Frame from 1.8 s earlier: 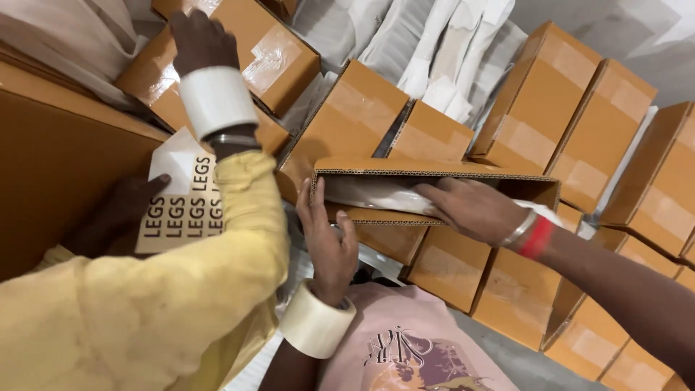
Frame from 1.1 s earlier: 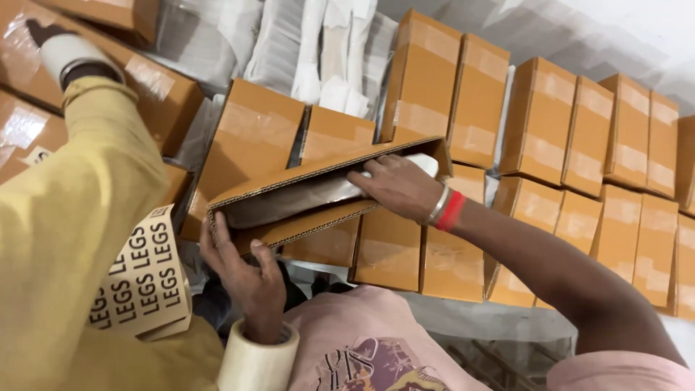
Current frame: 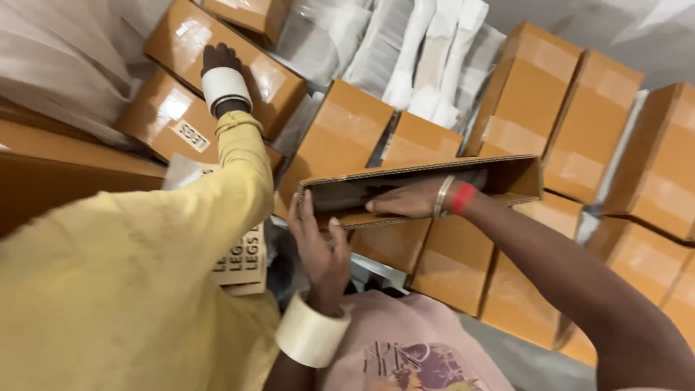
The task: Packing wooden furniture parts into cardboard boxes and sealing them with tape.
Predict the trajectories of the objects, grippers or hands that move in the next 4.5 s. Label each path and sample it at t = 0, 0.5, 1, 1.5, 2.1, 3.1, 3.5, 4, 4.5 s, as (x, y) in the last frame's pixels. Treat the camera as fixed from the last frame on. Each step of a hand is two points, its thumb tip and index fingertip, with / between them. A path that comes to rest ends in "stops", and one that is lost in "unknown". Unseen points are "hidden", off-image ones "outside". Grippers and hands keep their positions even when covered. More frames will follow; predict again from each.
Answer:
narrow brown cardboard box: (419, 192) (416, 179) (420, 180) (403, 178) (393, 181) (399, 179) (393, 171) (398, 179) (395, 180)
white foam-wrapped furniture part: (380, 192) (429, 192) (429, 192) (429, 192) (429, 192) hidden hidden hidden hidden
roll of clear packing tape: (312, 330) (311, 322) (253, 296) (280, 273) (275, 274) (280, 221) (289, 242) (292, 237) (295, 240)
left hand: (331, 222)/(306, 192) (322, 214)/(288, 201) (355, 240)/(334, 197) (357, 201)/(334, 174) (347, 211)/(327, 173) (373, 193)/(356, 186) (366, 206)/(377, 174) (369, 221)/(377, 179) (377, 215)/(380, 179)
right hand: (374, 209)/(374, 198) (354, 205)/(357, 165) (361, 201)/(357, 168) (501, 189)/(536, 183) (499, 197)/(491, 173) (501, 182)/(497, 140) (470, 163)/(478, 147) (480, 168)/(481, 155) (403, 222)/(415, 141)

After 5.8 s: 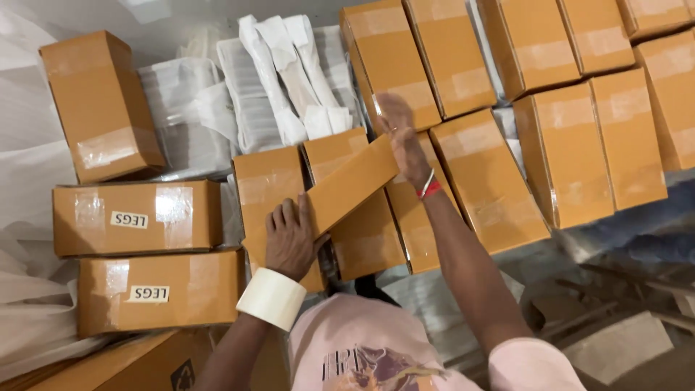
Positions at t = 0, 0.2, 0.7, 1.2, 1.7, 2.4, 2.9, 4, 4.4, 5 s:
narrow brown cardboard box: (326, 199) (320, 208) (299, 221) (308, 222) (299, 217) (299, 217) (299, 217) (303, 210) (305, 221) (310, 220)
roll of clear packing tape: (271, 299) (265, 302) (222, 319) (315, 167) (333, 163) (372, 200) (363, 195) (370, 188) (371, 199) (371, 220)
left hand: (327, 236)/(299, 196) (324, 233)/(294, 193) (302, 245)/(271, 209) (351, 131)/(355, 121) (311, 143)/(308, 140) (311, 126)/(306, 133) (333, 148)/(310, 137) (344, 180)/(337, 156) (349, 221)/(312, 176) (349, 225)/(315, 187)
right hand: (396, 133)/(381, 104) (372, 132)/(364, 134) (409, 146)/(354, 135) (325, 202)/(340, 161) (327, 195)/(353, 157) (378, 199)/(379, 176) (362, 190)/(366, 171) (368, 187)/(374, 165) (366, 204)/(365, 199) (364, 219)/(367, 215)

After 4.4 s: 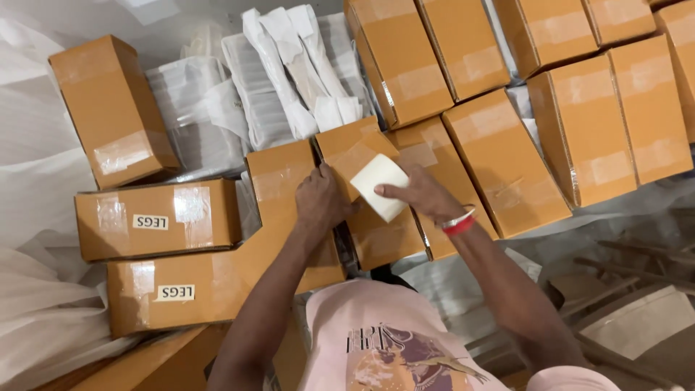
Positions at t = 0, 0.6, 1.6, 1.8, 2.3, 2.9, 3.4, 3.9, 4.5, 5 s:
narrow brown cardboard box: (317, 212) (321, 210) (311, 202) (311, 202) (311, 202) (333, 190) (327, 190) (328, 188) (312, 186) (305, 185)
roll of clear packing tape: (381, 187) (381, 208) (382, 224) (393, 230) (392, 265) (364, 178) (321, 236) (338, 198) (412, 262) (369, 247)
left hand: (360, 209)/(321, 167) (360, 214)/(324, 178) (393, 199)/(396, 195) (385, 199)/(387, 197) (366, 185)/(366, 169) (354, 135)/(336, 138) (341, 132)/(331, 139) (341, 126)/(336, 137) (305, 230)/(254, 177) (317, 265)/(266, 231)
right hand: (377, 191)/(375, 187) (375, 208)/(377, 204) (381, 211)/(387, 185) (389, 206)/(388, 201) (386, 250)/(381, 248) (370, 166)/(373, 157) (331, 209)/(328, 207) (352, 178)/(343, 181) (409, 242)/(396, 244) (373, 243)/(358, 238)

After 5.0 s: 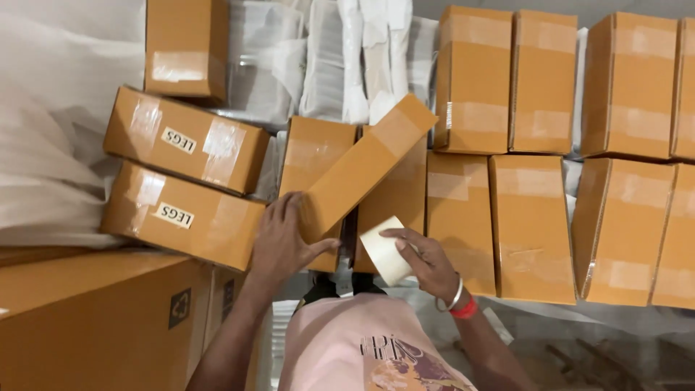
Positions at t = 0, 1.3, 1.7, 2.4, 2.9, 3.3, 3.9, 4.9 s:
narrow brown cardboard box: (362, 168) (340, 159) (342, 159) (356, 174) (373, 177) (379, 169) (385, 172) (385, 172)
roll of clear packing tape: (389, 251) (354, 211) (358, 215) (357, 224) (365, 247) (355, 232) (358, 241) (378, 292)
left hand: (335, 247)/(301, 196) (317, 182)/(306, 183) (324, 182)/(334, 170) (350, 255)/(308, 196) (334, 242)/(303, 212) (338, 247)/(299, 210) (368, 245)/(341, 209) (358, 231)/(355, 231)
right hand: (395, 248)/(382, 238) (356, 201)/(358, 186) (363, 205)/(367, 187) (352, 210)/(360, 194) (357, 243)/(357, 239) (351, 236)/(369, 240) (348, 227)/(357, 224) (374, 282)/(375, 281)

